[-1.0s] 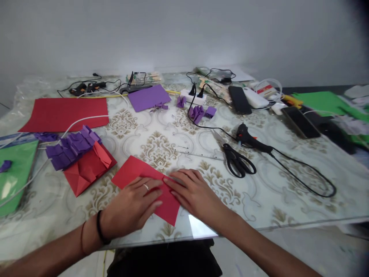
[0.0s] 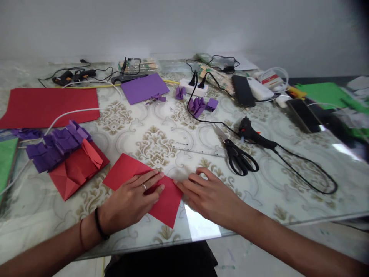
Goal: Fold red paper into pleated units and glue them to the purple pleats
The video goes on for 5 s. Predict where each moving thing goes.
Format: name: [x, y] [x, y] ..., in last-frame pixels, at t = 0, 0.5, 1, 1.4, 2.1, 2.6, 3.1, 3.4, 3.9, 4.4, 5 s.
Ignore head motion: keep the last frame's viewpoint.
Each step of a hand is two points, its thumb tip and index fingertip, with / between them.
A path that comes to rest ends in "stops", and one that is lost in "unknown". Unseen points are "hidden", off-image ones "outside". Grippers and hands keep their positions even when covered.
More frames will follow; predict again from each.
left hand: [153, 197]/[163, 188] [151, 204]/[164, 185] [149, 206]/[165, 181] [149, 207]/[164, 180] [151, 208]/[164, 180] [150, 207]/[164, 180] [150, 207]/[162, 175] [148, 209]/[163, 177] [154, 202]/[165, 182] [153, 206]/[165, 181] [156, 206]/[163, 184]
right hand: [185, 192]/[179, 191] [175, 225]/[160, 216] [173, 234]/[162, 224] [170, 217]/[152, 205] [171, 202]/[156, 192] [172, 203]/[156, 192] [171, 204]/[155, 189] [171, 209]/[154, 196] [164, 229]/[149, 215] [171, 230]/[162, 223] [194, 151]/[188, 143]

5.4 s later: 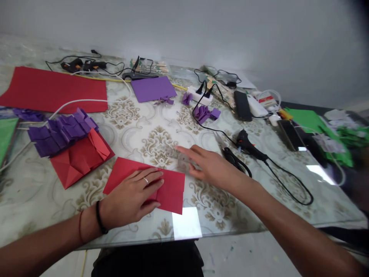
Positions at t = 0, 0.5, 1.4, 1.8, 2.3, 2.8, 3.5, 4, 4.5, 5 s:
clear plastic ruler: [191, 158] [191, 171] [215, 173] [217, 163] [213, 160] [209, 176] [197, 191] [197, 192] [201, 183] [206, 174]
left hand: [157, 201]/[164, 184] [157, 201]/[164, 184] [157, 199]/[164, 186] [156, 198]/[167, 179] [158, 189]/[157, 172] [145, 194]/[159, 189] [142, 200]/[154, 200] [138, 197]/[161, 194] [138, 197]/[159, 194] [143, 199]/[158, 195]
right hand: [191, 164]/[177, 151] [179, 174]/[165, 168] [203, 175]/[188, 168] [185, 180]/[181, 171] [205, 151]/[206, 154] [196, 178]/[184, 169] [179, 199]/[162, 194] [179, 204]/[160, 194] unknown

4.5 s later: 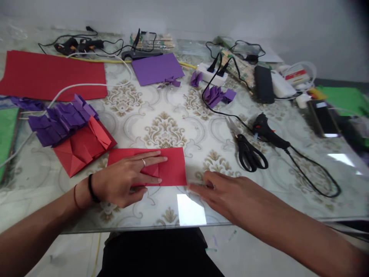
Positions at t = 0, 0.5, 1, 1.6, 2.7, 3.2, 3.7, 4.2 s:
folded red paper sheet: [146, 167] [147, 167] [146, 166] [147, 167] [147, 166] [145, 170] [148, 185] [154, 163]
clear plastic ruler: [210, 173] [216, 163] [222, 164] [194, 172] [189, 172] [207, 158] stops
left hand: [142, 186]/[162, 183] [146, 189]/[161, 184] [146, 188]/[162, 183] [161, 180]/[164, 168] [159, 178]/[162, 172] [140, 167]/[153, 145] [133, 171]/[144, 176] [146, 173]/[147, 171]

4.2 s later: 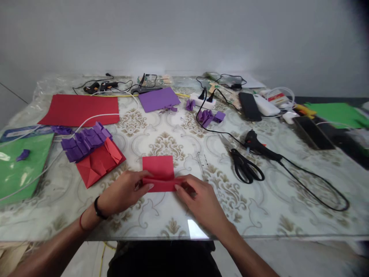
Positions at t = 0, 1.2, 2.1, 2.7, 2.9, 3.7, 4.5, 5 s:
folded red paper sheet: [159, 175] [159, 177] [168, 190] [167, 189] [164, 189] [160, 188] [152, 184] [150, 180]
left hand: [151, 184]/[153, 183] [155, 196]/[166, 178] [162, 196]/[169, 181] [159, 217]/[174, 194] [159, 218]/[170, 193] [166, 168]/[166, 158] [157, 163]/[156, 154] [154, 162]/[153, 149]
right hand: [179, 185]/[176, 187] [175, 184]/[173, 172] [186, 216]/[174, 186] [181, 210]/[175, 183] [183, 207]/[175, 186] [178, 156]/[174, 148] [168, 171]/[167, 160] [168, 172]/[168, 173]

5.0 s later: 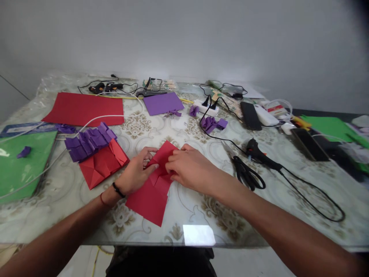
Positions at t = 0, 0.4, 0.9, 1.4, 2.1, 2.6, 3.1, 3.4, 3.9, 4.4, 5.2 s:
folded red paper sheet: [155, 183] [159, 174] [163, 162] [162, 164] [162, 159] [159, 162] [159, 160] [161, 160] [163, 172] [146, 160] [154, 161]
left hand: [160, 165]/[159, 152] [162, 180]/[160, 154] [161, 165]/[159, 163] [163, 171]/[162, 163] [160, 159]/[159, 158] [154, 157]/[150, 152] unknown
right hand: [172, 176]/[173, 177] [173, 167]/[173, 171] [180, 168]/[174, 172] [175, 165]/[170, 165] [180, 166]/[170, 167] [159, 156]/[171, 135] [159, 149]/[160, 144] [163, 148]/[162, 147] [167, 152]/[164, 142] [159, 153]/[162, 143] [166, 156]/[163, 143]

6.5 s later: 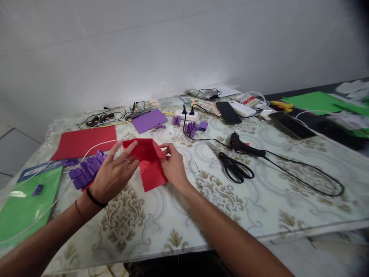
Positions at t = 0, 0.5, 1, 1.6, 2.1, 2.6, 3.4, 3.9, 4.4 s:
folded red paper sheet: [148, 162] [147, 167] [145, 172] [141, 177] [140, 170] [142, 162] [152, 162] [150, 163] [157, 158]
left hand: [130, 164]/[139, 169] [141, 165]/[143, 167] [140, 173]/[144, 175] [145, 184]/[144, 185] [135, 172]/[126, 173] [138, 152]/[132, 146] [137, 159]/[137, 159] [138, 165]/[134, 169] [143, 166]/[142, 175]
right hand: [160, 156]/[159, 148] [157, 162]/[154, 153] [155, 167]/[151, 159] [153, 170]/[151, 162] [153, 158]/[156, 150] [151, 163]/[156, 147] [157, 151]/[167, 147] [147, 166]/[143, 162] [147, 165]/[151, 169]

